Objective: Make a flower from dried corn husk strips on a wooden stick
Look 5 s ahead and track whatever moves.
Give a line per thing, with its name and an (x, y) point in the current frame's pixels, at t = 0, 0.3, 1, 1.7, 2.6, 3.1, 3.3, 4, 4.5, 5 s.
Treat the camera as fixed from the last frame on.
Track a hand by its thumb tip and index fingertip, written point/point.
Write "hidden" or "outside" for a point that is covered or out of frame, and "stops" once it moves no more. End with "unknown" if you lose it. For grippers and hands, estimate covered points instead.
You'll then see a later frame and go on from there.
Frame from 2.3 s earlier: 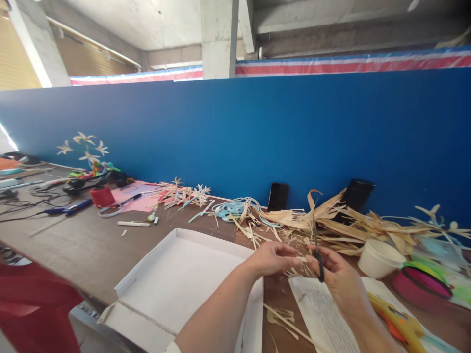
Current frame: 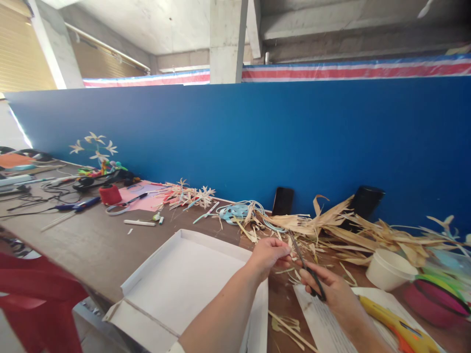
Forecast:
black scissors: (307, 270) (309, 272) (309, 272) (309, 271) (308, 272) (308, 269) (317, 264) (334, 253) (332, 257) (333, 253)
thin wooden stick: (295, 332) (295, 332) (295, 332) (295, 332) (295, 332) (295, 332) (295, 332) (295, 332) (295, 332) (307, 341)
right hand: (303, 270)/(297, 261) (303, 273)/(296, 263) (303, 273)/(297, 263) (302, 271)/(296, 263) (303, 272)/(297, 265) (301, 270)/(296, 264) (310, 267)/(310, 260) (343, 258)/(343, 258) (338, 251)/(333, 254) outside

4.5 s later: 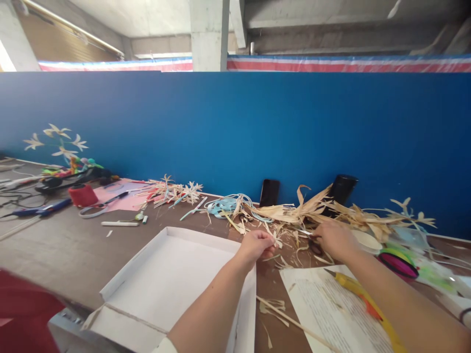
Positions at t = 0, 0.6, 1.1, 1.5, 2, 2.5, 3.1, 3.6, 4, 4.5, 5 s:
thin wooden stick: (294, 323) (287, 317) (285, 277) (284, 252) (286, 252) (284, 252) (299, 239) (286, 251) (281, 249) (298, 242) (288, 252)
right hand: (318, 235)/(314, 238) (312, 326)/(303, 331) unknown

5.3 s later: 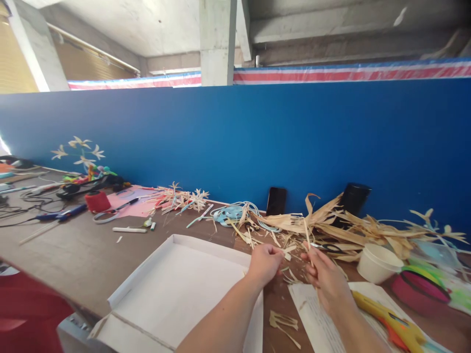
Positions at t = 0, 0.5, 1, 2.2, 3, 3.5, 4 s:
small corn husk petal: (287, 254) (295, 255) (297, 256) (275, 242) (277, 246) (283, 253) (285, 253)
thin wooden stick: (311, 257) (312, 255) (311, 255) (342, 275) (282, 338) stops
left hand: (283, 256)/(284, 258) (288, 260)/(289, 263) (294, 262)/(292, 262) (277, 247)/(277, 250) (274, 243)/(274, 245) (279, 250)/(279, 252) (280, 251)/(281, 254)
right hand: (306, 250)/(304, 242) (298, 254)/(300, 244) (298, 253)/(300, 244) (328, 256)/(328, 242) (298, 292)/(288, 279) (307, 277)/(303, 281) (305, 281)/(302, 285)

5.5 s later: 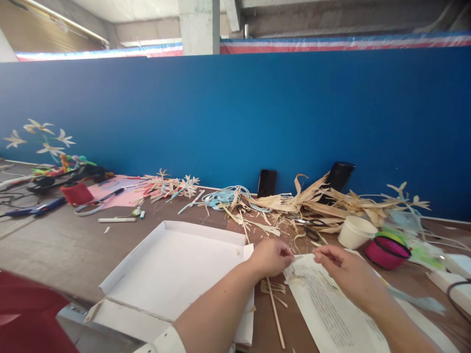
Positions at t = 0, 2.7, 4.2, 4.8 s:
left hand: (293, 257)/(293, 260) (244, 215)/(245, 216) (237, 205)/(238, 206) (261, 246)/(264, 248)

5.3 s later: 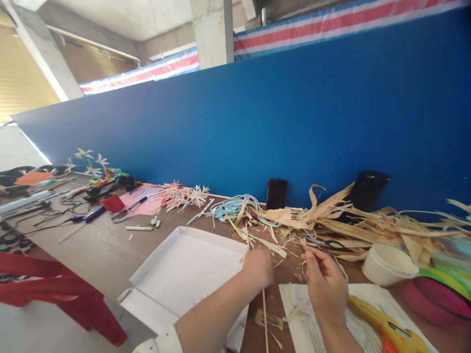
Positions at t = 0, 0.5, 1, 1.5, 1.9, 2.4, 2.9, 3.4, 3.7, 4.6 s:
small corn husk petal: hidden (294, 258) (291, 258) (289, 256) (290, 252) (290, 259) (291, 265) (292, 271) (296, 271) (297, 272)
left hand: (273, 271)/(274, 270) (287, 265)/(288, 268) (290, 264)/(289, 264) (291, 262)/(290, 264) (290, 259)/(289, 261) (284, 265)/(284, 267) (283, 266)/(283, 269) (282, 263)/(283, 265) stops
right hand: (309, 254)/(307, 247) (299, 252)/(291, 248) (295, 254)/(291, 252) (295, 254)/(293, 253) (295, 251)/(293, 245) (321, 239)/(319, 230) (296, 281)/(301, 289) (295, 272)/(296, 276) (297, 272)/(301, 281) (302, 268)/(303, 273)

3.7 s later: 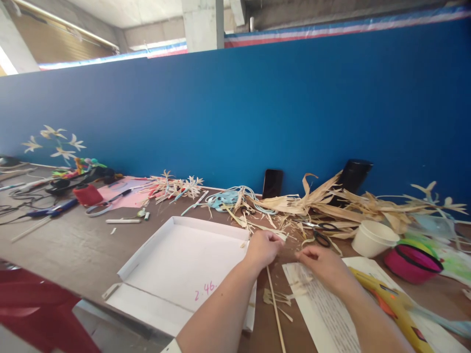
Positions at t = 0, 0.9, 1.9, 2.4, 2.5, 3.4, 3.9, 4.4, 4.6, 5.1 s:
small corn husk petal: (297, 252) (299, 251) (305, 243) stops
left hand: (283, 243)/(282, 245) (286, 244)/(284, 246) (301, 252)/(295, 247) (300, 251)/(296, 251) (301, 249)/(297, 251) (301, 251)/(295, 246) (299, 250)/(298, 247) (300, 251)/(299, 249) stops
right hand: (298, 252)/(301, 261) (304, 246)/(304, 251) (313, 237)/(314, 243) (314, 238)/(316, 243) (314, 238)/(318, 243) (312, 239)/(316, 242) stops

